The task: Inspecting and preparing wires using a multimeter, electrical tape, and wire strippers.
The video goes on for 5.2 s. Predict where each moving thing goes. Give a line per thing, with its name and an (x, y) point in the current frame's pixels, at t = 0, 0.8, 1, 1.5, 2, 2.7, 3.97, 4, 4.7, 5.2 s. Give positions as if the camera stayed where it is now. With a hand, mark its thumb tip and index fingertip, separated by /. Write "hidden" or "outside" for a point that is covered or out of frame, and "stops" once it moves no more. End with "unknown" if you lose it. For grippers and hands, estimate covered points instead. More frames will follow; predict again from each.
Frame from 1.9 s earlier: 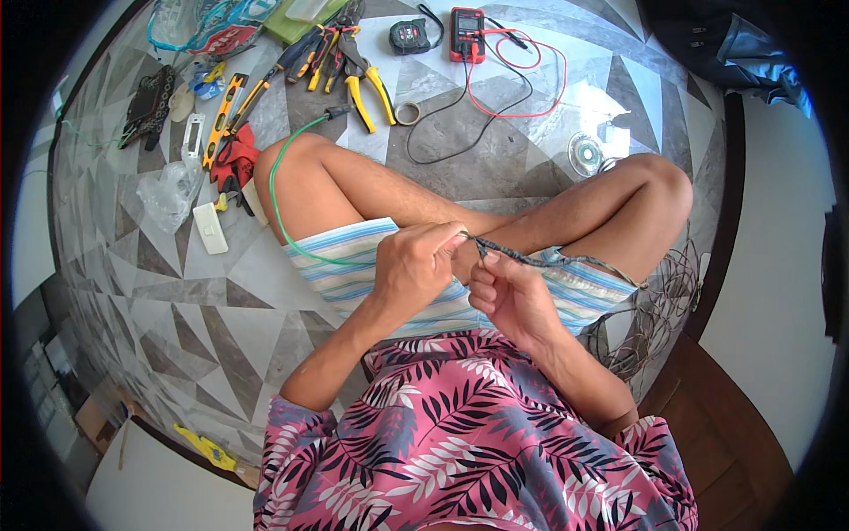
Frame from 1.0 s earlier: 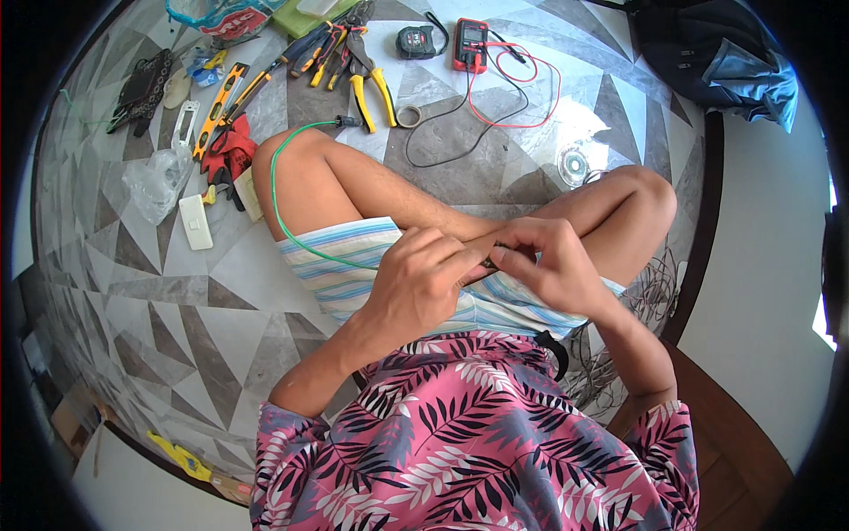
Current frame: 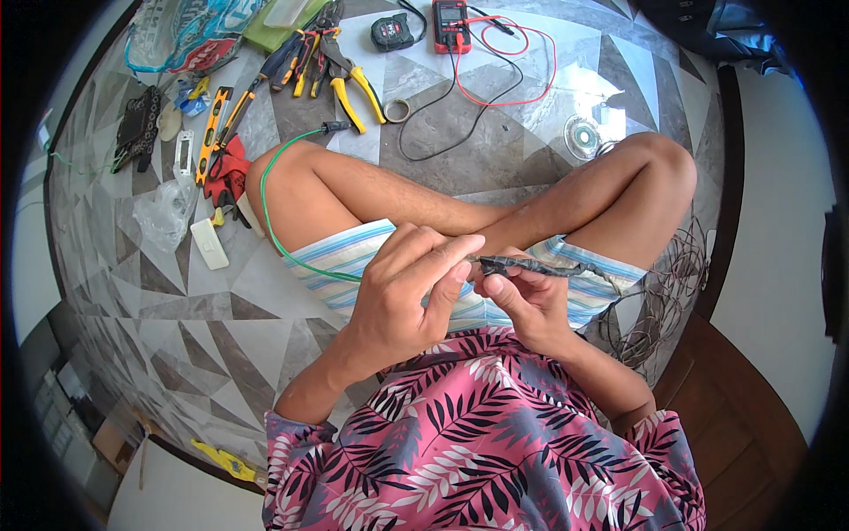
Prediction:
green cord with black plug: (273, 239) (287, 239) (279, 241) (294, 233) (288, 243) (314, 263) (341, 169) (338, 168) (507, 190) (459, 260)
spliced wire wrapped in black tape: (537, 267) (536, 296) (527, 293) (528, 289) (517, 266) (529, 271) (502, 238) (502, 238) (569, 173) (534, 197)
left hand: (465, 268)/(473, 235) (473, 295)/(484, 284) (471, 291)/(474, 278) (467, 300)/(476, 272) (451, 297)/(445, 200) (488, 276)/(499, 268) (412, 201)/(414, 205) (409, 199)/(411, 202) (453, 156)/(443, 130) (507, 180)/(464, 174)
right hand: (486, 289)/(476, 270) (532, 258)/(531, 264) (599, 291)/(607, 263) (481, 306)/(517, 214) (496, 281)/(480, 280) (562, 261)/(567, 264) (502, 312)/(509, 287) (514, 319)/(524, 298) (610, 274)/(620, 260) (624, 280)/(665, 248)

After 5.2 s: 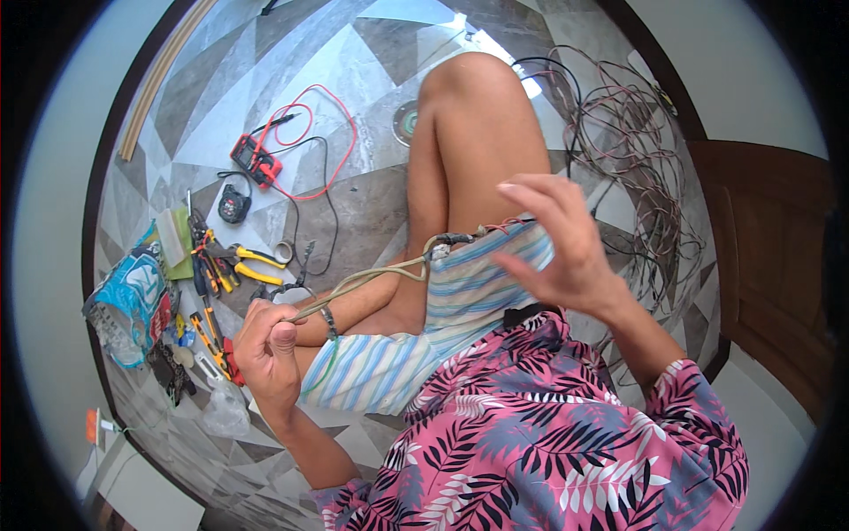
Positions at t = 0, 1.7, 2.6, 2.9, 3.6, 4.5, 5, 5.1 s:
green cord with black plug: (316, 382) (296, 392) (265, 388) stops
spliced wire wrapped in black tape: (348, 281) (294, 303) (265, 270) (294, 244) (326, 237) (328, 251) (363, 237) (365, 234)
twisted pink and black wire: (511, 223) (431, 252) (418, 270) (393, 267) (372, 278) (385, 288) (426, 305) (429, 304)
left hand: (291, 322)/(293, 316) (241, 346)/(253, 338) (372, 323)/(365, 286) (337, 292)/(337, 289) (310, 291)/(328, 288) (368, 300)/(358, 296) (420, 306)/(417, 301) (422, 304)/(421, 299)
right hand: (509, 250)/(508, 191) (471, 246)/(476, 240) (462, 250)/(468, 245) (450, 255)/(459, 251) (437, 262)/(448, 255) (439, 252)/(437, 244) (229, 265)/(233, 251) (224, 251)/(228, 235)

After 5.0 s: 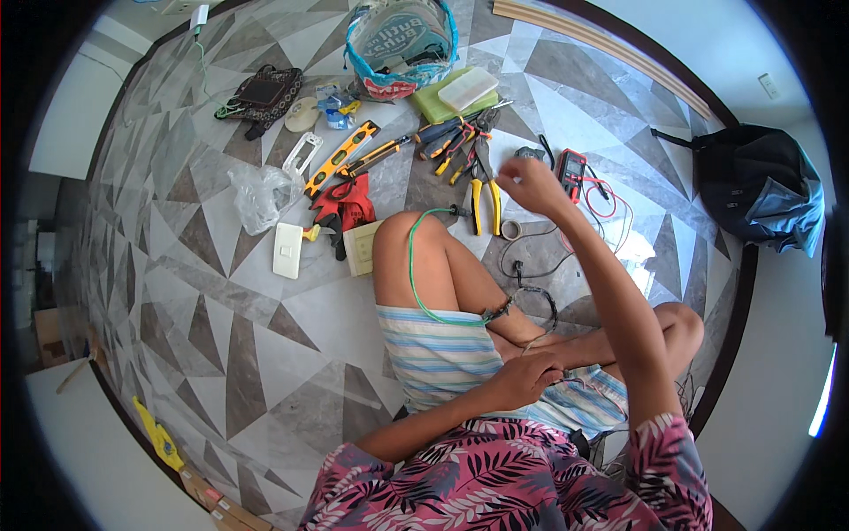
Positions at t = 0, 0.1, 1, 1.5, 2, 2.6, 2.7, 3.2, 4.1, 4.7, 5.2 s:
spliced wire wrapped in black tape: (544, 295) (546, 294) (532, 294) (556, 297) (556, 297) (548, 295) (551, 297) (548, 304) (557, 305) stops
twisted pink and black wire: (581, 382) (578, 383) (564, 404) (556, 415) (556, 415) (570, 420) (586, 405) (609, 383) (619, 388) stops
red and black wire strippers: (464, 138) (464, 138) (474, 132) (504, 173) (547, 287) (686, 379) (670, 397) (592, 416) (589, 397) stops
left hand: (559, 375)/(555, 371) (557, 376)/(554, 371) (538, 396)/(541, 384) (463, 267)/(463, 256) (531, 263)/(530, 261) (547, 408)/(552, 404) (561, 397)/(563, 390) (585, 345)/(577, 343) (585, 368)/(588, 357) (584, 376)/(592, 365) (584, 364)/(584, 348)
right hand: (497, 180)/(503, 178) (488, 162)/(498, 161) (460, 135)/(472, 139) (507, 180)/(485, 165) (526, 318)/(524, 309) (668, 409)/(652, 359) (660, 429)/(636, 381) (584, 445)/(559, 417) (589, 420)/(551, 406) (579, 424)/(557, 419) (566, 422)/(551, 415)

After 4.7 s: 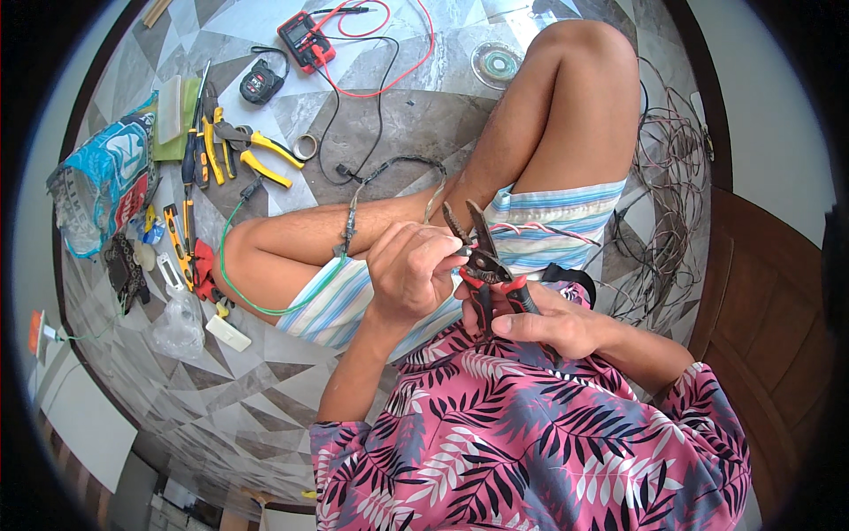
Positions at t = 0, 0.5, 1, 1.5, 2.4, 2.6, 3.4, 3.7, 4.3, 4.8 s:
green cord with black plug: (232, 288) (232, 288) (232, 288) (232, 288) (240, 297) (238, 301) (222, 315) (223, 321) (224, 322) (231, 314)
spliced wire wrapped in black tape: (411, 159) (404, 164) (404, 166) (397, 163) (399, 162) (390, 148) (357, 155) (355, 168) (359, 175) (373, 165)
twisted pink and black wire: (544, 228) (539, 220) (523, 220) (529, 227) (536, 210) stops
red and black wire strippers: (488, 275) (501, 261) (496, 287) (491, 263) (585, 249) (605, 271) (387, 281) (371, 278) (374, 273) (395, 272)
left hand: (467, 245)/(450, 238) (448, 236)/(428, 220) (408, 201)/(395, 184) (438, 220)/(414, 204) (339, 276)/(329, 266) (338, 274)/(331, 265) (319, 280)/(313, 275) (323, 288)/(317, 281) (325, 288)/(318, 284) (335, 294)/(317, 287)
right hand: (495, 323)/(476, 319) (491, 316)/(480, 305) (500, 340)/(484, 303) (483, 313)/(476, 276) (533, 297)/(542, 210) (546, 315)/(567, 197) (406, 322)/(388, 300) (384, 318)/(366, 288) (386, 307)/(378, 284) (408, 311)/(389, 289)

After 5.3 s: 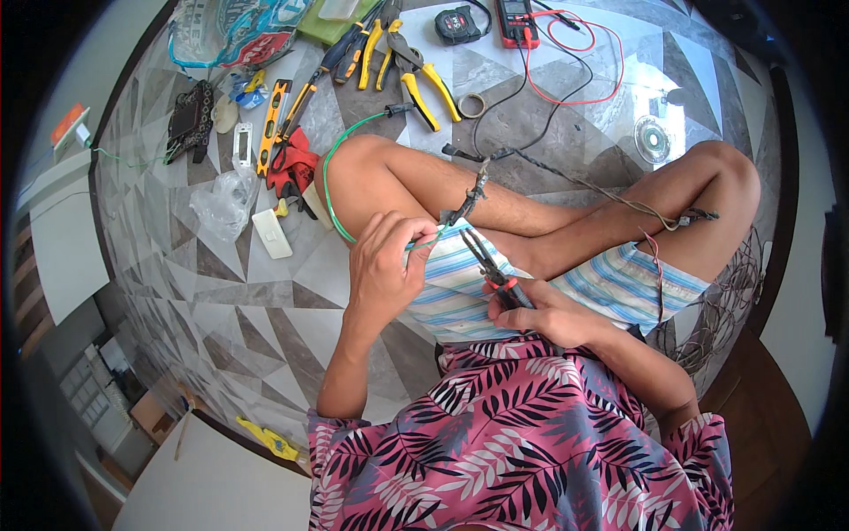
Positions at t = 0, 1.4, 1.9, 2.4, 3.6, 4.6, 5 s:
green cord with black plug: (330, 212) (229, 227) (291, 331) (323, 330) (309, 335) (388, 291) (397, 289)
spliced wire wrapped in black tape: (547, 167) (568, 181) stops
red and black wire strippers: (499, 280) (558, 258) (549, 160) (493, 254) (498, 271) (553, 227) (535, 236)
left hand: (428, 241)/(428, 231) (113, 282)/(118, 256) (256, 319)/(249, 291) (410, 256)/(416, 242) (437, 269)/(435, 263) (557, 226)/(500, 227) (536, 223)/(486, 243)
right hand: (503, 316)/(492, 303) (574, 306)/(528, 251) (542, 176)/(538, 155) (489, 287)/(478, 273) (496, 308)/(491, 291) (557, 258)/(550, 239) (530, 264)/(523, 253)

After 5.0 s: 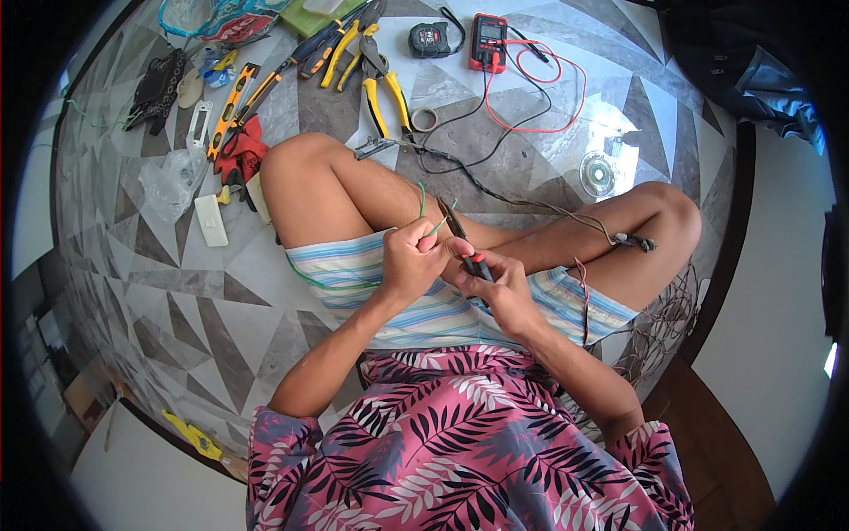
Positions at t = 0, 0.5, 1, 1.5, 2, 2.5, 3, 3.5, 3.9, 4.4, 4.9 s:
green cord with black plug: (325, 288) (332, 302) (325, 306) (328, 306) (323, 303) (366, 290) (368, 293) (309, 304) stops
red and black wire strippers: (467, 252) (466, 200) (466, 185) (486, 190) (479, 188) (462, 245) (416, 187) (453, 242) (455, 279) stops
left hand: (469, 239)/(418, 254) (435, 266)/(436, 261) (412, 258)/(413, 246) (418, 259)/(418, 243) (399, 249)/(402, 231) (354, 244)/(363, 231) (364, 256)/(378, 240) (395, 249)/(401, 242) (408, 260)/(414, 260) stops
right hand: (459, 278)/(453, 267) (444, 219)/(448, 215) (437, 226)/(435, 200) (442, 223)/(447, 191) (462, 210)/(462, 176) (454, 266)/(463, 227) (386, 221)/(387, 192) (442, 268)/(436, 242) (450, 303)/(435, 298) (448, 311)/(437, 304) (450, 307)/(444, 283)

